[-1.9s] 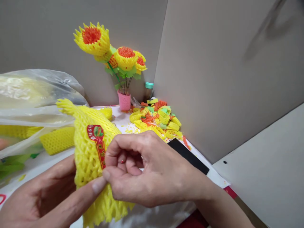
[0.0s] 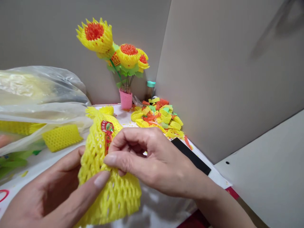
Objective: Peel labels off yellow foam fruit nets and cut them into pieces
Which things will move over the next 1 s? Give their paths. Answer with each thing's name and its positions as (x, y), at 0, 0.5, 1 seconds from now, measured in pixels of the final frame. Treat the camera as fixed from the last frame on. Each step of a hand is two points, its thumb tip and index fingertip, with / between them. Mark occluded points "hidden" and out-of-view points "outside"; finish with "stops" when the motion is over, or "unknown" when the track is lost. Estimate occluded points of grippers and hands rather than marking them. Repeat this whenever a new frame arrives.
yellow foam fruit net with red label: (108, 170) (111, 169) (109, 178)
right hand: (101, 166)/(117, 168) (98, 165)/(117, 171) (110, 153)/(114, 172)

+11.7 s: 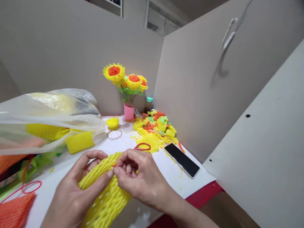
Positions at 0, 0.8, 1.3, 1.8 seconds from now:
yellow foam fruit net with red label: (105, 190) hidden hidden outside

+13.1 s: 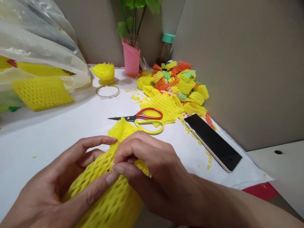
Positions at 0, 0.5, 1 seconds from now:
right hand: (118, 164)/(118, 176) (117, 169)/(121, 174) (116, 166)/(120, 165)

